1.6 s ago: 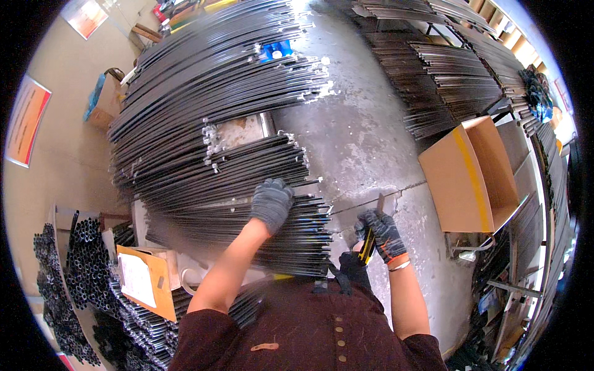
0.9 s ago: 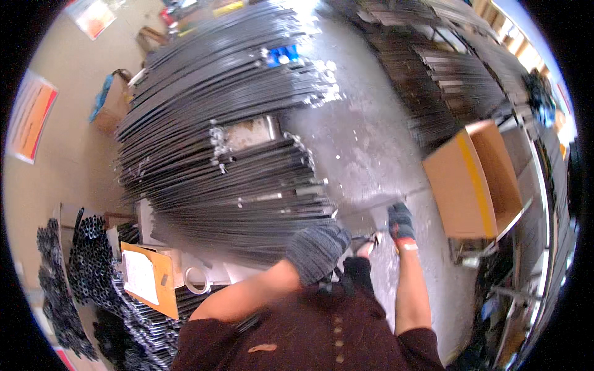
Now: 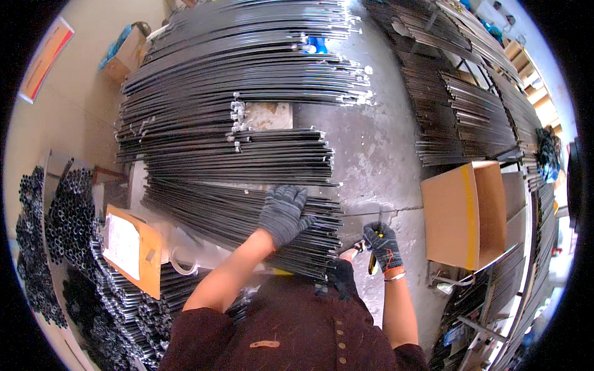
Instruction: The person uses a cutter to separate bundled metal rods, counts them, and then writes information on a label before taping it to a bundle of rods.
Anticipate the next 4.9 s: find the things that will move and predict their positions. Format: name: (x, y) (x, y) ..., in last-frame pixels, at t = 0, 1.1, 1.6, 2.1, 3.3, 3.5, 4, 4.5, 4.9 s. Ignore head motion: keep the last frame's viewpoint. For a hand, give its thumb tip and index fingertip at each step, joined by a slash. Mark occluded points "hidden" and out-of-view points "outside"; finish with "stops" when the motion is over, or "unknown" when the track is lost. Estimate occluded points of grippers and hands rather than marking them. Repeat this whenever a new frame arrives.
black and yellow utility knife: (375, 252) (255, 71) (258, 92) stops
bundle of black metal rods: (239, 221) (220, 225) (240, 217) (232, 216) (240, 213) (241, 208) (236, 219) (243, 213) (244, 214)
left hand: (311, 219)/(304, 191) (324, 220)/(304, 200) (311, 283)/(310, 278) (319, 229)/(315, 221) (313, 233)/(324, 209) (315, 228)/(322, 217) (308, 232)/(316, 211) (310, 243)/(310, 228) (308, 250)/(305, 235)
right hand: (368, 230)/(368, 229) (254, 82)/(247, 63) (303, 172)/(293, 167) (303, 233)/(288, 203) (261, 191)/(257, 189) (261, 191)/(259, 188) (327, 189)/(319, 186) (361, 173)/(359, 165) (361, 193)/(356, 191)

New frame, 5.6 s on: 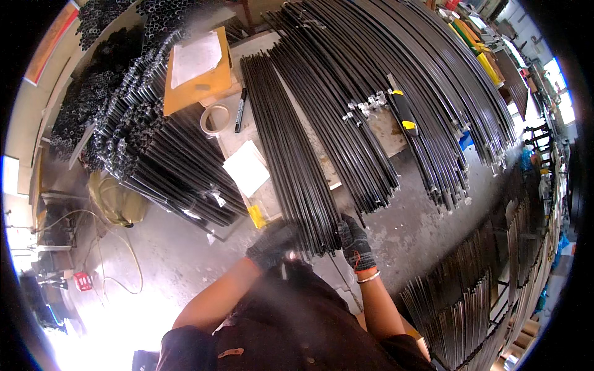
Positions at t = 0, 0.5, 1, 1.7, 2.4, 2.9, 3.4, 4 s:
bundle of black metal rods: (290, 153) (298, 163) (298, 169) (308, 145) stops
black marker pen: (240, 109) (240, 109) (240, 109) (240, 109) (243, 127) (272, 109) (260, 145) (243, 149)
white paper label: (247, 169) (247, 169) (247, 169) (247, 169) (259, 167) (260, 155) (233, 141) (233, 141)
left hand: (296, 228)/(303, 219) (305, 223)/(323, 229) (300, 241)/(308, 230) (260, 229)/(248, 199) (268, 198)/(276, 188) (268, 187)/(276, 175) (254, 186)/(246, 152) (260, 206)/(271, 195)
right hand: (340, 226)/(339, 217) (350, 237)/(349, 230) (364, 240)/(355, 243) (388, 249)/(388, 251) (250, 119)/(255, 115) (287, 119)/(285, 112) (281, 153)/(282, 147) (293, 134)/(281, 158)

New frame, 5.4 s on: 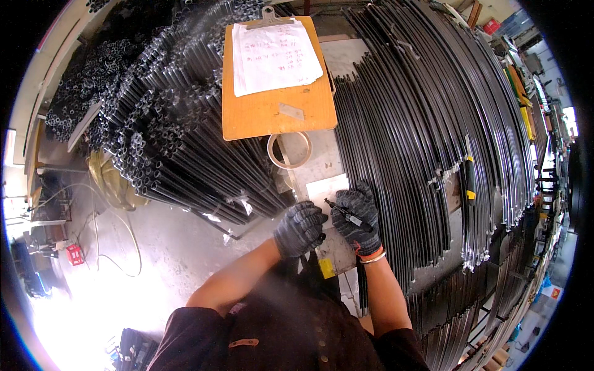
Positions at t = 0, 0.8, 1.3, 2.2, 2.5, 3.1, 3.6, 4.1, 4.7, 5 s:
black marker pen: (349, 215) (355, 216) (353, 232) (349, 234) (350, 234) (363, 233) (359, 234) (361, 235) (362, 234) (358, 231)
right hand: (335, 210)/(338, 204) (344, 205)/(348, 199) (345, 226)/(344, 220) (339, 230)/(341, 228) (338, 232)/(340, 228) (346, 227)/(348, 224) (346, 225)/(346, 224) (348, 227)/(352, 224) stops

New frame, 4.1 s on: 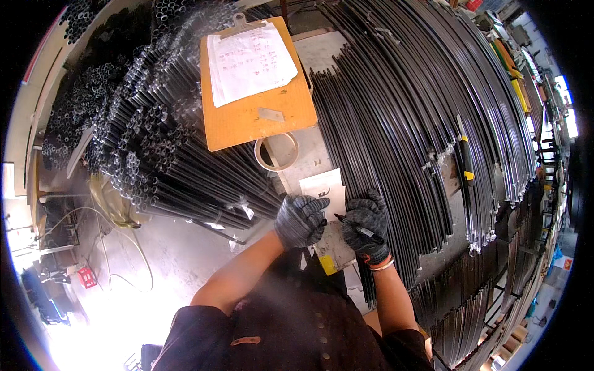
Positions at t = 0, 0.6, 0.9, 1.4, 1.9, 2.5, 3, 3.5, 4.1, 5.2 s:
black marker pen: (358, 228) (360, 227) (355, 224) (371, 222) (364, 225) (325, 254) (337, 158) (327, 151) (312, 142) (312, 142)
left hand: (318, 229)/(319, 220) (319, 228)/(319, 221) (318, 228)/(319, 219) (318, 227)/(321, 217) (324, 228)/(329, 215) (308, 244)/(302, 241) (276, 178)/(262, 160) (296, 179)/(275, 152) (277, 180)/(276, 170) (138, 190)/(155, 183)
right hand: (345, 222)/(348, 218) (345, 223)/(348, 218) (346, 221)/(348, 217) (355, 217)/(355, 212) (341, 227)/(342, 216) (329, 262)/(328, 251) (341, 177)/(344, 155) (296, 141)/(294, 108) (334, 173)/(337, 165) (303, 168)/(299, 159)

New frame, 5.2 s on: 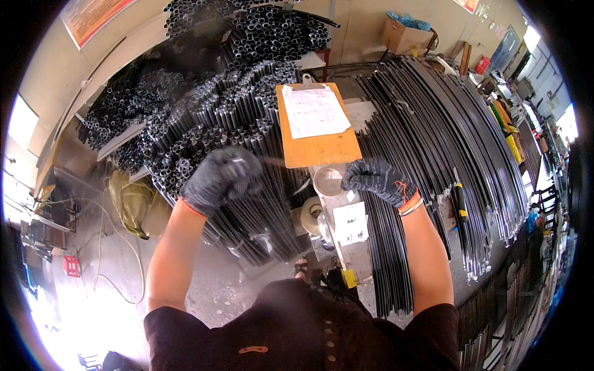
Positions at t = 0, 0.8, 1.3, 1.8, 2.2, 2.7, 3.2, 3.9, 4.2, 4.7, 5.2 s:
small metal blade: hidden hidden (344, 186) (339, 185) (330, 188) hidden hidden hidden hidden hidden hidden
strip of clear tape: (283, 164) (263, 185) (252, 185) (253, 199) (250, 235) (323, 209) (324, 216) (305, 222) (284, 232) (279, 248) hidden
left hand: (246, 165)/(253, 169) (196, 192)/(205, 202) (159, 182)/(165, 187) (160, 209)/(169, 199) (186, 258)/(184, 246) (333, 203)/(334, 194) (315, 204)/(320, 207) (293, 225)/(294, 223) (270, 251)/(273, 248) (267, 266)/(271, 260) (263, 239)/(266, 233)
right hand: (351, 186)/(348, 181) (354, 193)/(352, 188) (358, 193)/(355, 188) (358, 194)/(354, 190) (344, 198)/(342, 192) (339, 218)/(339, 210) (359, 201)/(359, 193) (368, 226)/(370, 212) (334, 273)/(333, 269) (307, 314)/(307, 310) (288, 303)/(291, 303)

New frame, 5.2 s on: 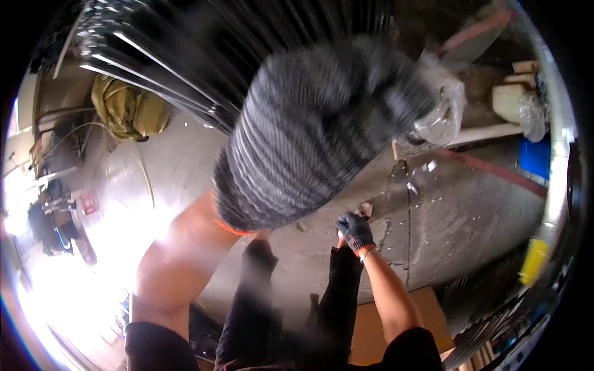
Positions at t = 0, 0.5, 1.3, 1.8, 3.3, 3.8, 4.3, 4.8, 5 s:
left hand: (333, 95)/(345, 69) (315, 105)/(318, 98) (333, 122)/(336, 118) (340, 160)/(345, 152) (553, 215)/(559, 185) unknown
right hand: (338, 224)/(343, 225) (298, 179)/(303, 175) (296, 169)/(299, 165) (332, 230)/(333, 230) unknown

